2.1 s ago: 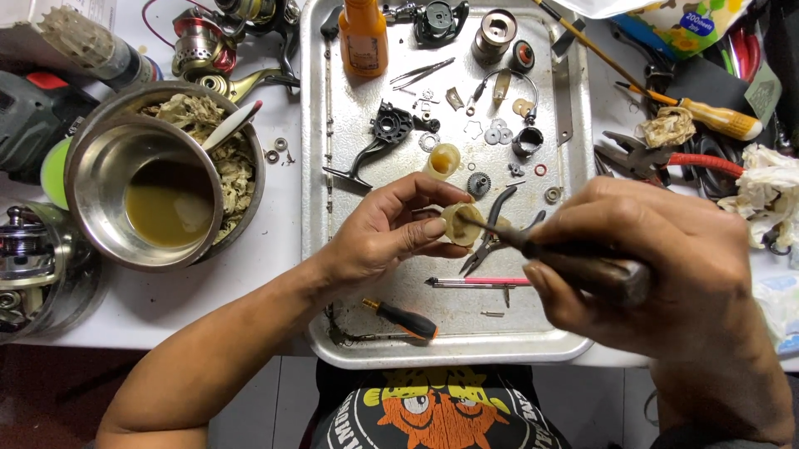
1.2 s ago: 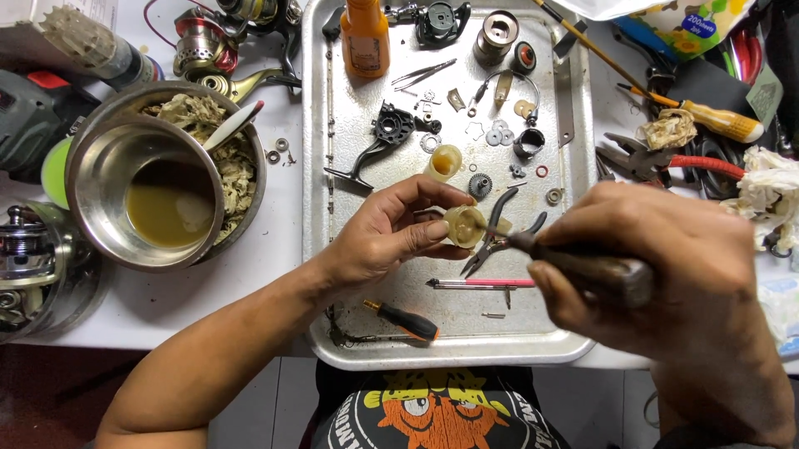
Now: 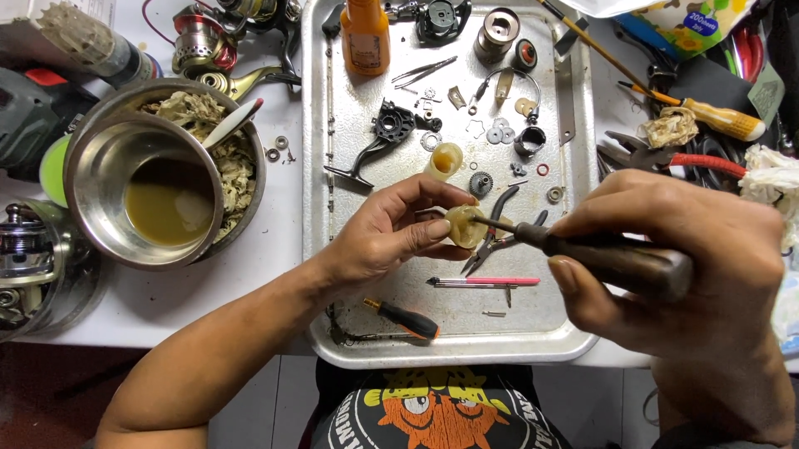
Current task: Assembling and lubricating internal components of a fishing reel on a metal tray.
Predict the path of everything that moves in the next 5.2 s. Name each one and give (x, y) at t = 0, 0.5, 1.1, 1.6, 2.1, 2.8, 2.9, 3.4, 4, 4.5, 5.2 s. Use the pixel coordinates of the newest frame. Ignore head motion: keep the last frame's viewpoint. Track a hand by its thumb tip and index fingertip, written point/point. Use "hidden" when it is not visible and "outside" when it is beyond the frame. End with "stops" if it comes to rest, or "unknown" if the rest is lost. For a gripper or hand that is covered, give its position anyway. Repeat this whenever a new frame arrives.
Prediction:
large dark-handled screwdriver: (574, 249) (583, 249) (548, 281) (555, 272) (565, 282) (564, 268) (561, 266) (572, 252) (562, 255) (562, 266) (562, 264)
right hand: (541, 258)/(563, 222) (554, 247)/(568, 225) (551, 304)/(532, 292) (574, 315)/(544, 292) (565, 296)/(547, 282) (555, 289)/(556, 246) (546, 275)/(549, 246) (550, 266)/(560, 230) (539, 276)/(546, 243) (539, 277)/(547, 250) (539, 277)/(551, 249)

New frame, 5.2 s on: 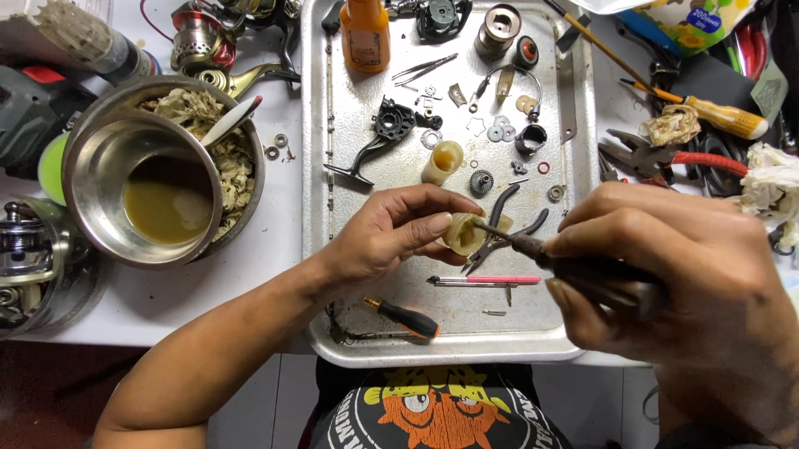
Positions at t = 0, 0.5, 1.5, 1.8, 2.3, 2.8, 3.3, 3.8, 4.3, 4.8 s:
large dark-handled screwdriver: (564, 263) (563, 277) (562, 265) (562, 259) (560, 262) (561, 242) (558, 259) (561, 245) (562, 261) (558, 257)
left hand: (447, 224)/(475, 211) (448, 224)/(469, 206) (445, 220)/(465, 202) (444, 219)/(465, 204) (442, 215)/(458, 197) stops
right hand: (542, 276)/(553, 249) (538, 288)/(547, 261) (538, 261)/(552, 252) (532, 270)/(545, 239) (532, 269)/(549, 242) (536, 254)/(551, 228) (529, 264)/(545, 241) (529, 257)/(549, 229) (533, 266)/(543, 245) (526, 270)/(538, 242)

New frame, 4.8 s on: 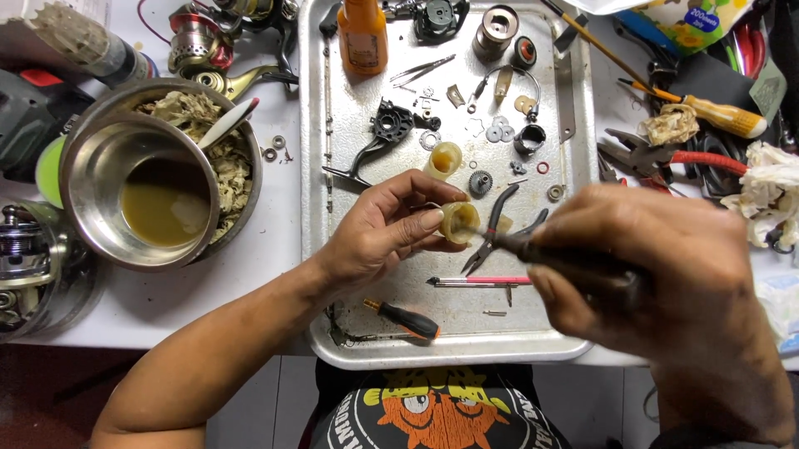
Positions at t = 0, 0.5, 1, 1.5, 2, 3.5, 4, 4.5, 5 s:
small translucent grease container: (459, 222) (457, 221) (458, 227) (452, 223) (438, 199) (430, 194) (424, 217) (429, 232) (423, 225)
large dark-handled screwdriver: (556, 257) (554, 244) (559, 255) (573, 250) (555, 237) (588, 220) (590, 230) (572, 239) (586, 240)
left hand: (438, 219)/(457, 201) (438, 218)/(455, 200) (440, 219)/(461, 206) (433, 217)/(450, 202) (422, 206)/(425, 178) (403, 193)/(421, 166) (407, 194)/(435, 194) (424, 205)/(450, 216) (410, 200)/(440, 202)
right hand: (524, 270)/(536, 243) (526, 255)/(543, 228) (540, 277)/(547, 237) (566, 268)/(574, 243) (568, 255)/(567, 221) (611, 243)/(624, 193) (598, 245)/(589, 215) (585, 249)/(553, 237) (594, 255)/(588, 221)

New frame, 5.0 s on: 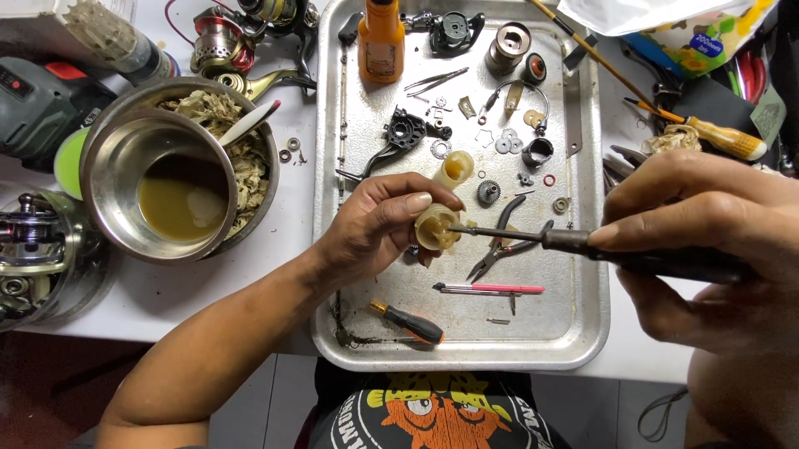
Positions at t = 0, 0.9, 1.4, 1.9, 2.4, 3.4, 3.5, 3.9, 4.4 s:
small translucent grease container: (437, 228) (441, 212) (442, 212) (444, 216) stops
large dark-handled screwdriver: (597, 247) (577, 254) (586, 234) (563, 240) (576, 247) (593, 224) (597, 227) (556, 243) (561, 245)
left hand: (427, 203)/(454, 206) (421, 197)/(441, 188) (421, 196)/(439, 188) (422, 200)/(444, 192) (425, 205)/(445, 196) (425, 212)/(443, 192) (424, 208)/(441, 190) (426, 201)/(448, 194) (427, 199)/(450, 195)
right hand: (604, 262)/(600, 228) (581, 274)/(586, 238) (604, 263)/(602, 212) (577, 245)/(567, 236) (595, 263)/(593, 236) (627, 245)/(613, 205) (638, 249)/(622, 209) (578, 251)/(561, 240) (591, 270)/(573, 254)

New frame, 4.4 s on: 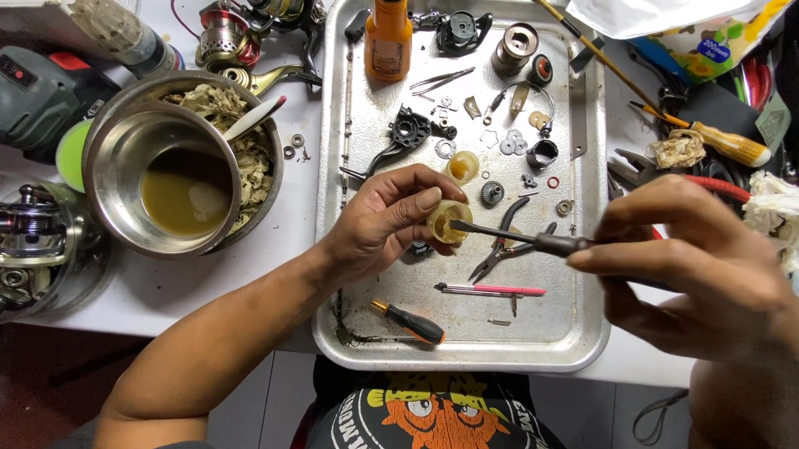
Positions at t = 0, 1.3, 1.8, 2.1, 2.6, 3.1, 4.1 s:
large dark-handled screwdriver: (568, 248) (569, 290) (552, 250) (564, 252) (567, 246) (596, 234) (568, 242)
right hand: (598, 274)/(580, 258) (558, 314)/(568, 311) (582, 282)/(562, 268) (593, 285)/(578, 266) (590, 271)/(574, 236) (636, 248)/(618, 218) (619, 244)/(594, 220)

